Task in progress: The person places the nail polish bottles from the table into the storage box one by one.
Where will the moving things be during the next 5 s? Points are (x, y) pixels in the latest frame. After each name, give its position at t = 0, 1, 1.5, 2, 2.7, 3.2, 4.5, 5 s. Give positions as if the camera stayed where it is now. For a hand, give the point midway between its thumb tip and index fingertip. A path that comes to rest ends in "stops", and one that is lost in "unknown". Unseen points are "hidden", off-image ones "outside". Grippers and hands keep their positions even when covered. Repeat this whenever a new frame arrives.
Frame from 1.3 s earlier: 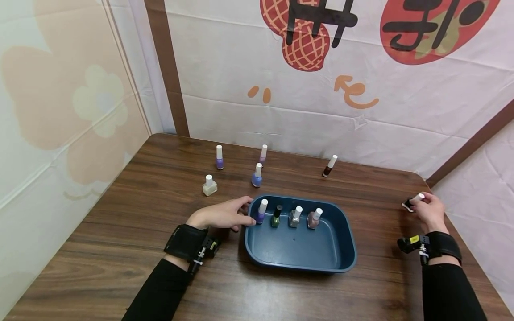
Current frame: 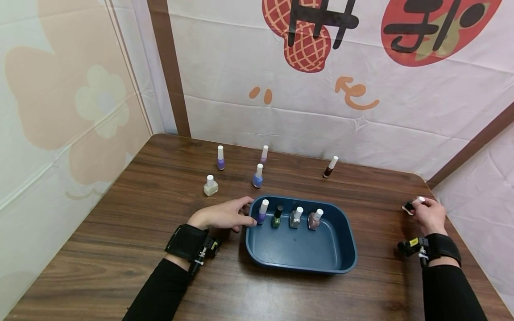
black nail polish bottle with white cap: (412, 206) (412, 206) (410, 204) (408, 198) (402, 188) (395, 184) (372, 177) (362, 180)
right hand: (402, 202) (403, 201) (403, 198) (399, 192) (394, 182) (387, 178) (363, 173) (353, 174)

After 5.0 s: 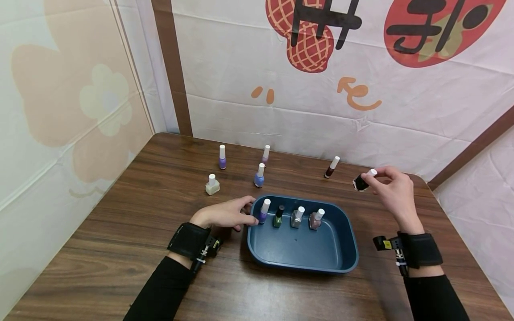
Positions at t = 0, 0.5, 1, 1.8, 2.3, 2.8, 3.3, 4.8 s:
black nail polish bottle with white cap: (364, 180) (355, 184) (349, 189) (341, 205) (338, 215) (335, 220) (334, 223) (332, 225)
right hand: (355, 174) (347, 178) (339, 184) (331, 201) (327, 210) (325, 217) (324, 220) (322, 219)

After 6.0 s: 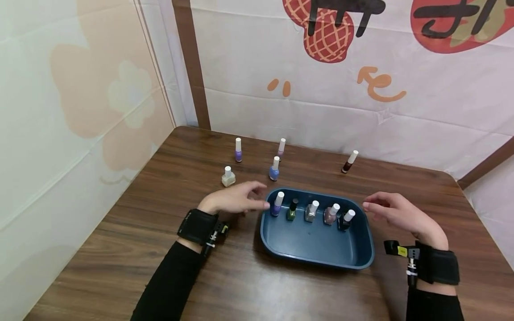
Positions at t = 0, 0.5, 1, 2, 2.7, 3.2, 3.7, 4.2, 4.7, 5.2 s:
square off-white nail polish bottle: (228, 177) (228, 177) (230, 177) (230, 178) (230, 178) (230, 179) (230, 179) (234, 176) (246, 174) (254, 176)
left hand: (257, 194) (214, 157) (219, 168) (219, 172) (219, 173) (220, 173) (220, 173) (223, 170) (235, 168) (244, 170)
right hand: (353, 203) (346, 210) stops

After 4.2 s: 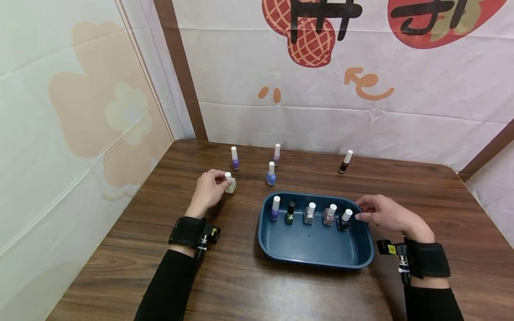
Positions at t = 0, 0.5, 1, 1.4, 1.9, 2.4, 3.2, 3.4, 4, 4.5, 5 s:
square off-white nail polish bottle: (230, 183) (240, 179) (247, 181) (251, 184) (262, 193) (269, 204) (272, 221) (273, 223) (271, 228) (270, 232) (271, 233)
left hand: (219, 178) (230, 175) (237, 176) (242, 179) (253, 189) (260, 201) (266, 219) (265, 221) (264, 226) (263, 229) (261, 230)

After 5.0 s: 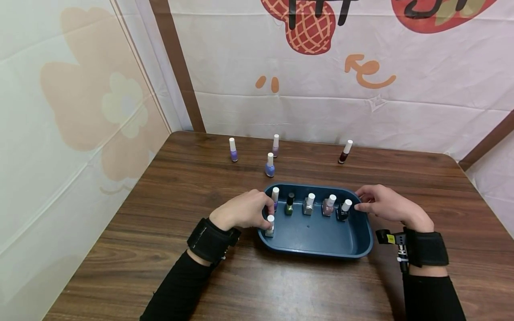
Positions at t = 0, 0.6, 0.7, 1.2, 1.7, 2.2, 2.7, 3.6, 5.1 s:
left hand: (260, 223) (261, 223) (261, 223) (262, 223) (264, 219) (255, 184) (251, 158) (262, 163) (261, 165)

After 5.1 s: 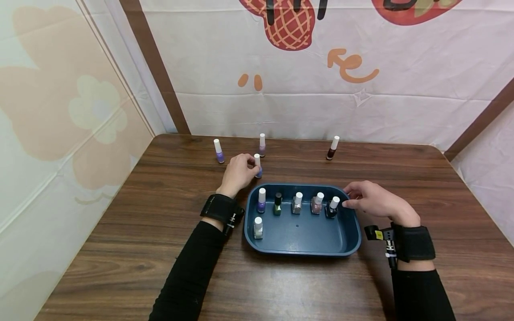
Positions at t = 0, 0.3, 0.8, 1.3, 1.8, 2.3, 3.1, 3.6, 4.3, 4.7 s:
periwinkle blue nail polish bottle: (258, 166) (258, 166) (260, 164) (263, 162) (262, 160) (266, 162) (274, 176) (279, 188) (282, 201) (282, 211)
left hand: (248, 165) (248, 166) (249, 165) (251, 163) (251, 162) (254, 163) (262, 178) (266, 189) (271, 202) (269, 209)

